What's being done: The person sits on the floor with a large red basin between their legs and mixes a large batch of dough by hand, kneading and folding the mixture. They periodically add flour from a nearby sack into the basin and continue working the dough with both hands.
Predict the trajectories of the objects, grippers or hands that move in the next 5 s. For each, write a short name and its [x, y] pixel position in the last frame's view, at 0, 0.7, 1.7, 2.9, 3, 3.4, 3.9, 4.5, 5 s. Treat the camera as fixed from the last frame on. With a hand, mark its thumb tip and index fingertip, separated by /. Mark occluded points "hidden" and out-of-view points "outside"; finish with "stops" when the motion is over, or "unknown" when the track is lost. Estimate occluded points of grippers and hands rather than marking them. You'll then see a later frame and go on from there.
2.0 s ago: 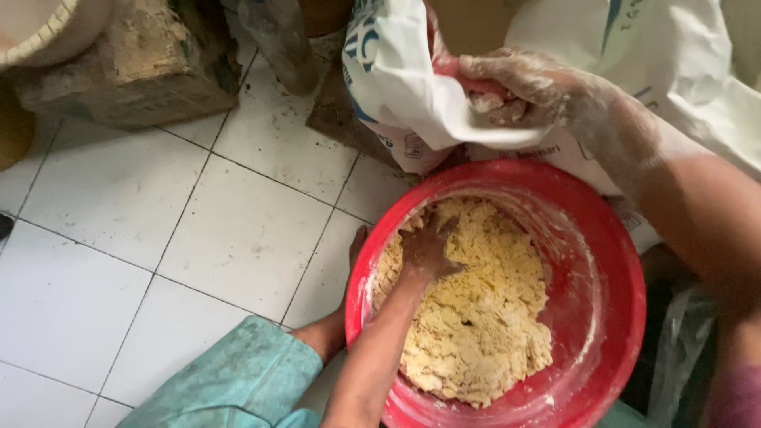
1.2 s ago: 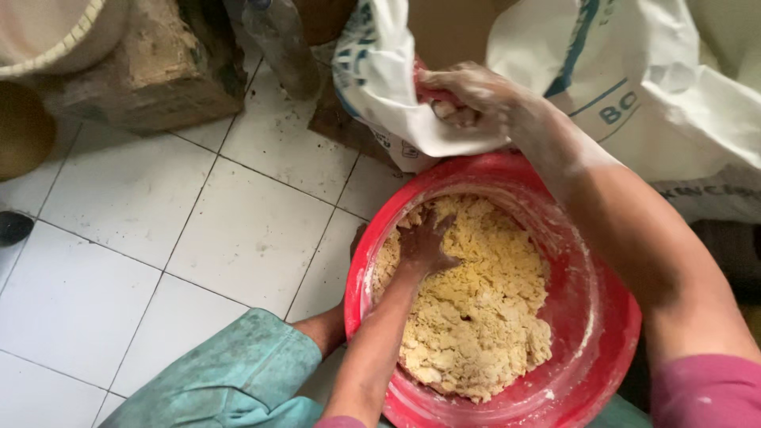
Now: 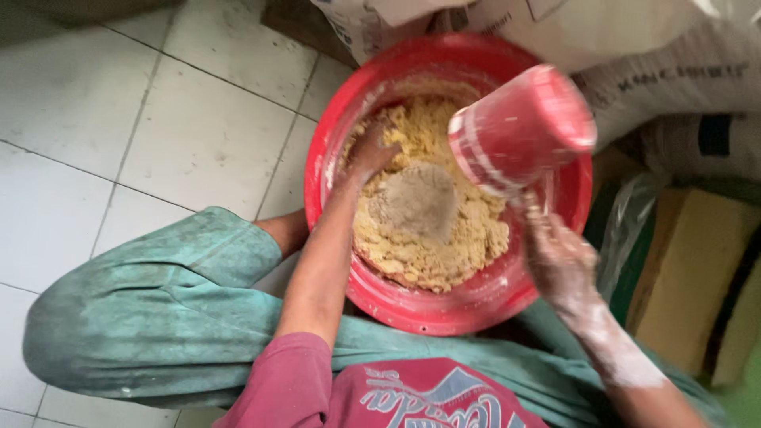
yellow crumbly dough: [428, 200] [428, 193] [409, 205] [415, 201] [417, 193] [420, 193] [411, 204] [429, 205] [431, 193]
large red basin: [448, 184] [448, 184] [448, 184] [448, 184] [448, 184] [448, 184] [436, 185] [443, 199] [446, 180]
left hand: [404, 146]/[392, 116] [406, 152]/[397, 124] [405, 139]/[387, 121] [397, 194]/[402, 138] [389, 221]/[395, 166] [400, 188]/[409, 143] [367, 194]/[352, 182] [373, 278]/[361, 268] [424, 199]/[411, 167]
right hand: [533, 233]/[525, 200] [510, 54]/[533, 19] [446, 137]/[433, 142] [442, 172]/[456, 157] [454, 185]/[465, 170] [449, 233]/[474, 214] [489, 163]/[467, 171] [358, 165]/[383, 178] [449, 236]/[469, 224]

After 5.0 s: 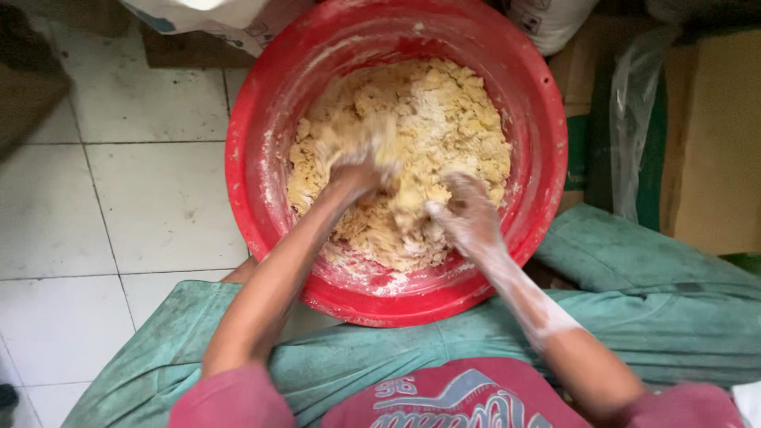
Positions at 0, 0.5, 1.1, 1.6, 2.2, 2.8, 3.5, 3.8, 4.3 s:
yellow crumbly dough: [402, 160] [411, 160] [397, 161] [399, 164] [397, 181] [399, 165] [404, 168] [402, 170] [396, 165]
left hand: [401, 167]/[376, 136] [446, 98]/[408, 68] [334, 174]/[319, 157] [338, 157]/[326, 154] [333, 124]/[314, 132] [399, 171]/[400, 151] [380, 107]/[353, 93] [377, 93]/[352, 83] [382, 148]/[384, 143]
right hand: [431, 205]/[452, 179] [468, 93]/[466, 101] [376, 172]/[395, 148] [452, 133]/[453, 126] [383, 201]/[383, 193] [445, 133]/[453, 111] [420, 149]/[434, 152] [394, 197]/[395, 192] [425, 139]/[425, 120]

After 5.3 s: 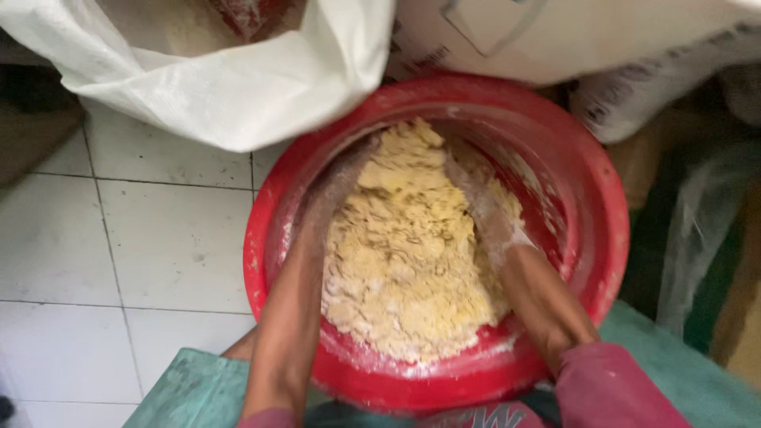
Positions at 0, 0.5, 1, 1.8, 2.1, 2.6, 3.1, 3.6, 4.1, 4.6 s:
left hand: [375, 139]/[371, 121] [439, 215]/[436, 208] [438, 211]/[438, 212] [414, 259]/[395, 210] [388, 215]/[350, 168] [379, 179]/[350, 156] [414, 312]/[388, 234] [394, 220]/[389, 187] [389, 226]/[391, 229] [390, 219]/[351, 160]
right hand: [444, 157]/[439, 150] [484, 245]/[483, 225] [390, 183]/[391, 166] [464, 239]/[475, 219] [472, 221]/[493, 186] [378, 187]/[389, 160] [437, 324]/[438, 270] [438, 258]/[435, 191] [452, 219]/[471, 210] [470, 218]/[499, 172]

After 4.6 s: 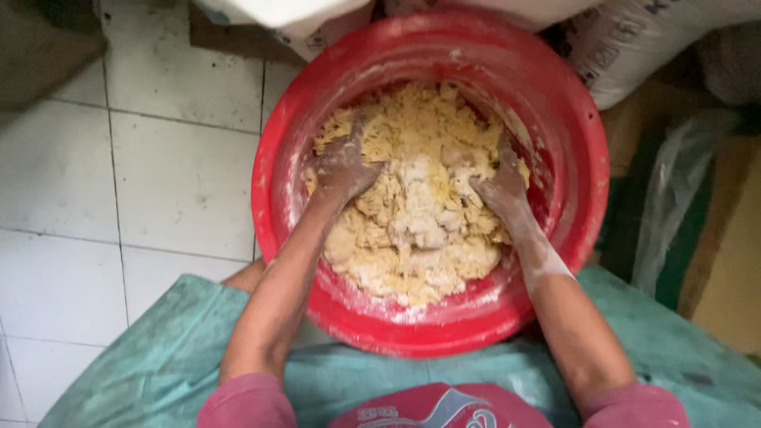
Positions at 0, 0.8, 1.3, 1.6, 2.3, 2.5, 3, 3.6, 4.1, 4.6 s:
yellow crumbly dough: [414, 194] [436, 178] [437, 177] [435, 178] [430, 192] [425, 192] [425, 190] [428, 197] [428, 192] [421, 212]
left hand: [390, 171]/[358, 110] [445, 265]/[430, 250] [415, 184]/[410, 139] [444, 130]/[413, 82] [394, 229]/[372, 198] [371, 209]/[356, 174] [384, 145]/[355, 125] [382, 132]/[356, 117] [438, 181]/[423, 171] [455, 202]/[435, 192]
right hand: [465, 178]/[495, 135] [342, 227]/[326, 196] [482, 186]/[513, 150] [488, 142]/[506, 126] [396, 236]/[422, 225] [434, 228]/[441, 194] [454, 125]/[455, 114] [402, 182]/[405, 169] [456, 154]/[478, 129] [392, 100]/[382, 100]

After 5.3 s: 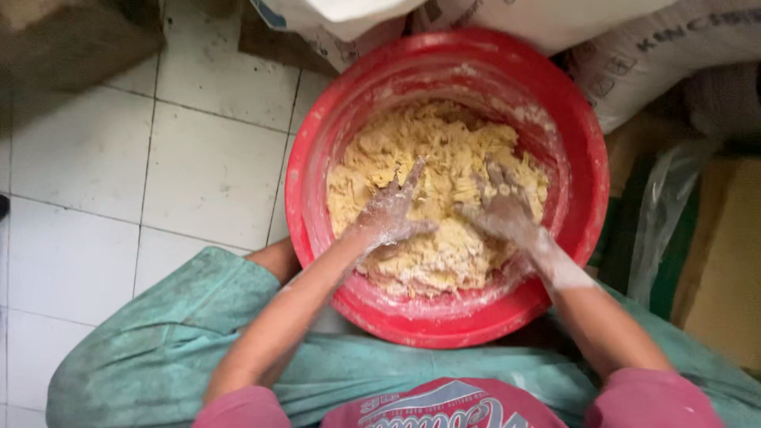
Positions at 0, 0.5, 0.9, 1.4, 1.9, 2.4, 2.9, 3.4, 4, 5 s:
left hand: [434, 232]/[420, 165] [414, 226]/[431, 160] [419, 134]/[381, 113] [463, 161]/[448, 139] [390, 134]/[412, 125] [419, 193]/[407, 174] [390, 194]/[367, 167] [415, 247]/[388, 263] [372, 195]/[358, 177] [418, 155]/[396, 132]
right hand: [453, 208]/[467, 168] [423, 243]/[416, 224] [419, 137]/[419, 132] [446, 254]/[465, 215] [401, 161]/[396, 168] [415, 202]/[417, 189] [517, 188]/[505, 184] [422, 121]/[434, 109] [402, 269]/[405, 245] [464, 174]/[457, 171]

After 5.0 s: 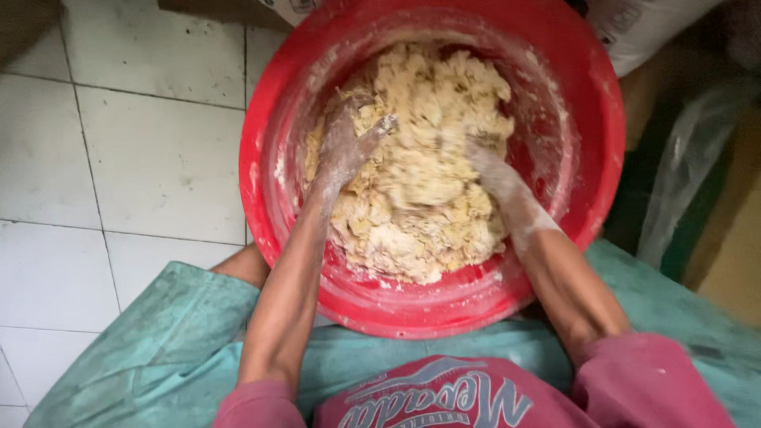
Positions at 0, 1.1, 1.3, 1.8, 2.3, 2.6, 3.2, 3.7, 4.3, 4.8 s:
yellow crumbly dough: [416, 164] [419, 173] [417, 180] [408, 164] [413, 160] [422, 177] [418, 167] [410, 160] [409, 180] [415, 174]
left hand: [395, 125]/[367, 97] [378, 91]/[360, 80] [383, 96]/[376, 89] [390, 132]/[388, 119] [373, 92]/[374, 73] [387, 86]/[379, 73] [345, 129]/[355, 126] [382, 117]/[363, 84] [364, 64]/[369, 66] [427, 126]/[426, 130]
right hand: [451, 138]/[443, 133] [446, 146]/[442, 151] [417, 153]/[412, 155] [438, 151]/[432, 144] [506, 126]/[498, 134] [478, 129]/[467, 133] [432, 159]/[424, 155] [504, 122]/[494, 112] [475, 90]/[457, 85] [487, 147]/[478, 138]

